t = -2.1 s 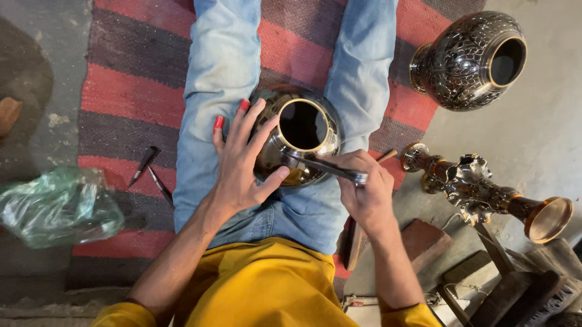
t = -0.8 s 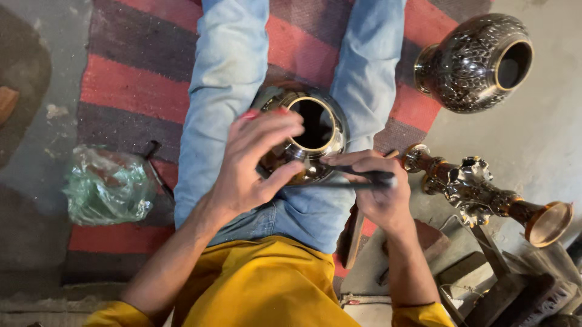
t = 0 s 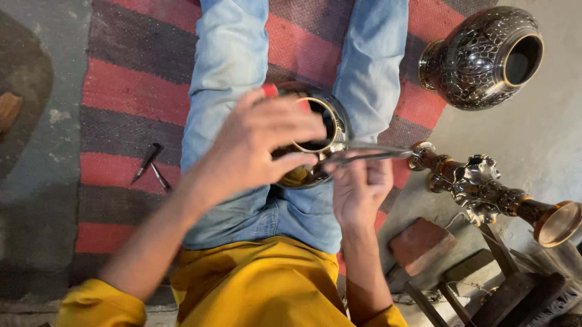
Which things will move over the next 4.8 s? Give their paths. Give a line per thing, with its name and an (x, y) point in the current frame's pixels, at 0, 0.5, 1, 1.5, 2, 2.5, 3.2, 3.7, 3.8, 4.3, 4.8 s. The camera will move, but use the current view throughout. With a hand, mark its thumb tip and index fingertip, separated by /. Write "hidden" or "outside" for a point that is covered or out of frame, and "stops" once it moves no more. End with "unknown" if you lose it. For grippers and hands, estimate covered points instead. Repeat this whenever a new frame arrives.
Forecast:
glossy plain black brass vase: (306, 133) (310, 131) (301, 143) (299, 143) (299, 144) (301, 143) stops
large steel divider compass: (368, 153) (420, 117) (386, 140) (371, 172) (371, 173) (338, 199) (325, 189) (359, 190) (346, 189) (348, 188) (342, 193)
left hand: (311, 163)/(316, 131) (317, 163)/(298, 144) (304, 197)/(270, 117) (302, 196)/(269, 121) (302, 197)/(274, 124) (298, 186)/(280, 121) (302, 176)/(282, 121) (295, 198)/(263, 117) stops
right hand: (356, 160)/(359, 152) (409, 122)/(420, 109) (381, 139)/(392, 132) (363, 178)/(376, 168) (362, 177)/(374, 169) (338, 201)/(341, 188) (349, 197)/(335, 179) (350, 190)/(365, 181) (337, 191)/(353, 183) (337, 190)/(356, 181) (331, 191)/(341, 182)

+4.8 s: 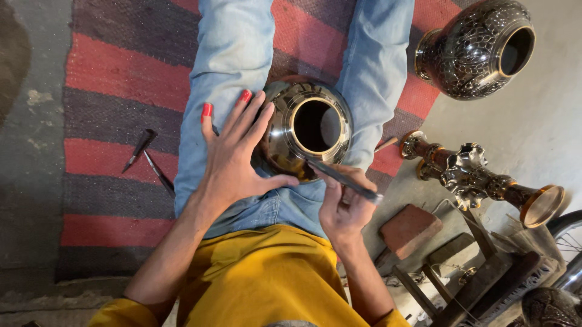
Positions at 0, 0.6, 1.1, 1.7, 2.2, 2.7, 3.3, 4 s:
glossy plain black brass vase: (306, 129) (305, 130) (304, 130) (315, 138) (298, 134) stops
large steel divider compass: (345, 180) (301, 157) (333, 162) (412, 122) (383, 158) (360, 181) (344, 193) (321, 190)
left hand: (297, 184)/(268, 104) (277, 146)/(270, 108) (279, 129)/(274, 96) (319, 101)/(300, 66) (285, 189)/(249, 120) (286, 187)/(249, 120) (289, 181)/(248, 116) (294, 172)/(247, 113)
right hand: (333, 178)/(344, 169) (307, 168)/(310, 153) (323, 169)/(329, 158) (405, 99)/(440, 99) (371, 151)/(386, 143) (349, 181)/(367, 172) (340, 183)/(349, 183) (334, 189)/(333, 180)

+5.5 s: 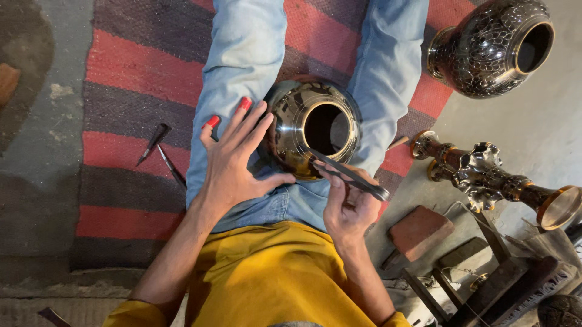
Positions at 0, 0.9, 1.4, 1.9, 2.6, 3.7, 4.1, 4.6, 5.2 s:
glossy plain black brass vase: (312, 128) (311, 129) (309, 128) (327, 124) (310, 116) stops
large steel divider compass: (350, 175) (319, 150) (401, 164) (457, 70) (403, 138) (363, 168) (336, 165) (321, 154) (314, 155)
left hand: (293, 181)/(268, 116) (295, 143)/(275, 121) (276, 178)/(295, 86) (289, 194)/(289, 130) (288, 170)/(261, 164) (287, 168)/(266, 167) (288, 167)/(267, 167) (290, 166)/(269, 166) (288, 165)/(272, 154)
right hand: (337, 175)/(340, 165) (318, 164)/(321, 154) (382, 163)/(397, 157) (441, 60)/(458, 59) (393, 132)/(405, 128) (351, 167)/(370, 162) (335, 161)/(341, 158) (328, 158)/(332, 149) (327, 162)/(327, 148)

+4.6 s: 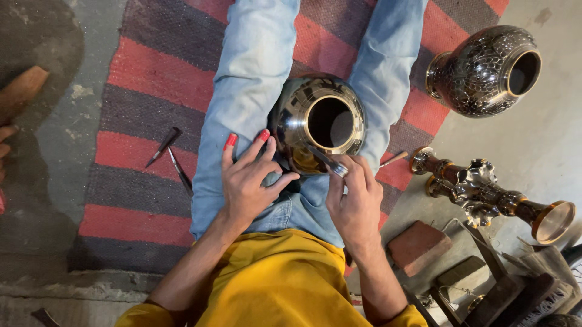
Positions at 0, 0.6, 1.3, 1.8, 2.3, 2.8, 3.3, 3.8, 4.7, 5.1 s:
glossy plain black brass vase: (316, 124) (317, 126) (315, 127) (324, 125) (341, 103) (335, 103) stops
large steel divider compass: (327, 161) (321, 162) (416, 111) (416, 111) hidden hidden hidden hidden hidden hidden
wooden-handled engraving tool: (392, 160) (392, 160) (392, 160) (409, 156) (428, 140) (427, 86) (414, 84) (416, 85) stops
left hand: (295, 174)/(275, 173) (293, 173)/(279, 162) (289, 162)/(313, 140) (295, 168)/(310, 136) (310, 150)/(339, 80) (303, 149)/(336, 77) (304, 146)/(338, 80) (307, 154)/(338, 79) stops
right hand: (334, 166)/(338, 157) (332, 170)/(332, 157) (405, 122)/(404, 128) (386, 148)/(406, 146) (410, 146)/(414, 141) (393, 116)/(414, 92) (377, 113)/(382, 110) (370, 113)/(378, 111) (365, 108)/(369, 104) (366, 113)/(370, 109)

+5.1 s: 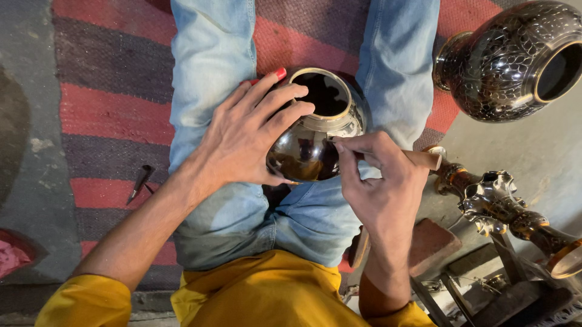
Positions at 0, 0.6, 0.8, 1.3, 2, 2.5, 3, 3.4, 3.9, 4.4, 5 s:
glossy plain black brass vase: (316, 129) (316, 128) (317, 127) (318, 127) (319, 123) (319, 124) (313, 104) (311, 104) (301, 141) (303, 141) (306, 138)
wooden-handled engraving tool: (391, 152) (389, 159) (387, 158) (385, 165) (379, 181) (372, 189) (396, 138) (394, 128) (379, 160) (376, 160) (376, 168)
left hand: (286, 178)/(310, 105) (288, 175)/(311, 103) (284, 176)/(311, 101) (287, 172)/(311, 98) (287, 171)/(311, 94) (290, 169)/(312, 91) (324, 186)/(282, 127) (333, 164)/(260, 111) (319, 206)/(256, 150) (321, 207)/(259, 152) (321, 203)/(259, 147)
right hand: (346, 146)/(350, 143) (343, 150)/(350, 147) (342, 145)/(348, 144) (340, 150)/(347, 149) (340, 167)/(343, 166) (337, 166)/(339, 169) (367, 123)/(378, 124) (363, 115)/(373, 114) (337, 149)/(345, 146) (337, 148)/(340, 146) (339, 160)/(339, 153)

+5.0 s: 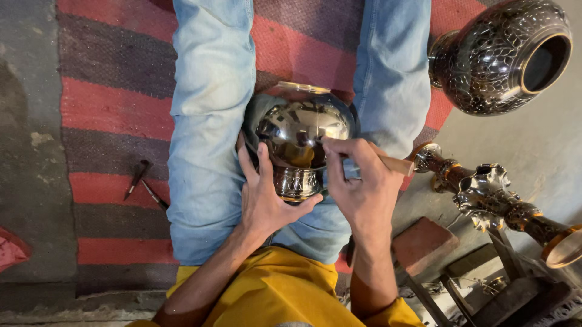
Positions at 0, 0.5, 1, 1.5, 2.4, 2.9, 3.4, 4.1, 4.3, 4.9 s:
glossy plain black brass vase: (302, 133) (302, 130) (304, 124) (305, 123) (306, 120) (305, 119) (305, 119) (300, 125) (301, 131) (298, 135)
wooden-handled engraving tool: (369, 155) (367, 159) (366, 161) (362, 166) (356, 176) (349, 182) (344, 186) (373, 169) (384, 147) (375, 140)
left hand: (318, 199)/(256, 140) (321, 196)/(256, 130) (324, 193)/(259, 125) (325, 191)/(260, 122) (311, 186)/(260, 119) (311, 184)/(259, 118) (311, 182)/(261, 119) (327, 192)/(255, 125) (314, 192)/(255, 132) (309, 195)/(269, 154)
right hand: (334, 151)/(334, 143) (332, 148)/(333, 147) (331, 145)/(334, 145) (329, 152)/(332, 151) (326, 155)/(328, 160) (322, 158)/(326, 167) (321, 160)/(324, 165) (348, 152)/(354, 154) (361, 136)/(370, 139) (354, 133)/(366, 132)

